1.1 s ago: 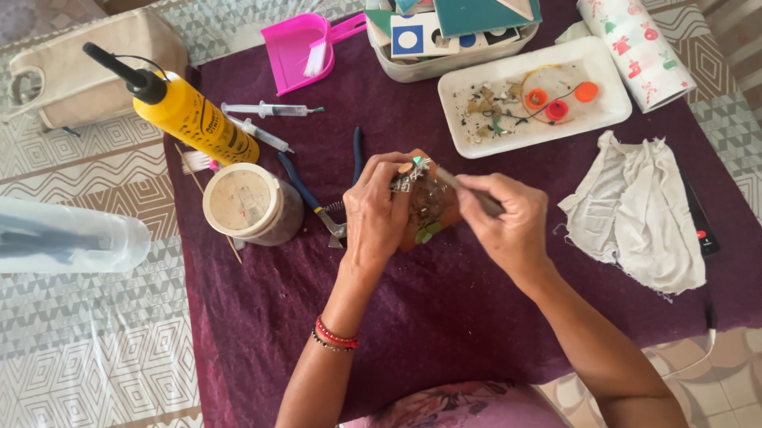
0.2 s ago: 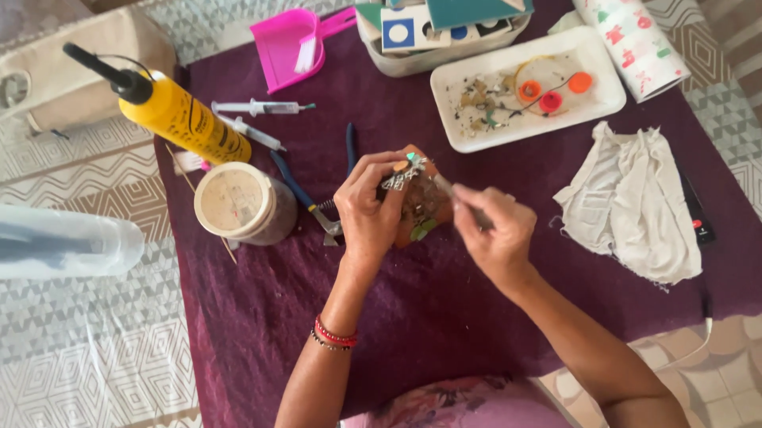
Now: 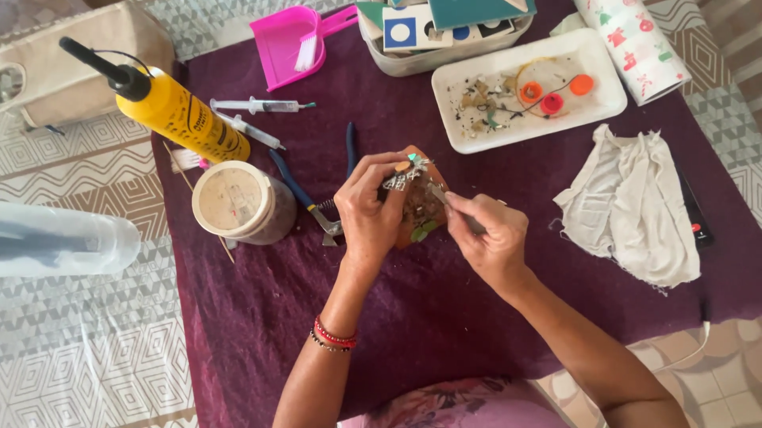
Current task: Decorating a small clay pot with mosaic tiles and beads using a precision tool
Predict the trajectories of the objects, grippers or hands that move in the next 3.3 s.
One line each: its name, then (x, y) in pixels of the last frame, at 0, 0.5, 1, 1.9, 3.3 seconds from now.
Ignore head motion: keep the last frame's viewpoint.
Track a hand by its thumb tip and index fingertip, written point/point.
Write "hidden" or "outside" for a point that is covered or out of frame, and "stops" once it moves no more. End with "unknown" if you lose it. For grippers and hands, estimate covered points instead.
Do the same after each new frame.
metal precision tool: (456, 207) (456, 203) (464, 208) (455, 208) (545, 70)
left hand: (410, 170)/(408, 170) (409, 171)/(408, 171) (411, 174)/(411, 174) (407, 177)/(409, 173) (394, 183)/(408, 175)
right hand: (451, 203)/(445, 199) (456, 199)/(452, 197) (464, 205)/(456, 194) (423, 212)/(421, 209) (532, 86)/(520, 72)

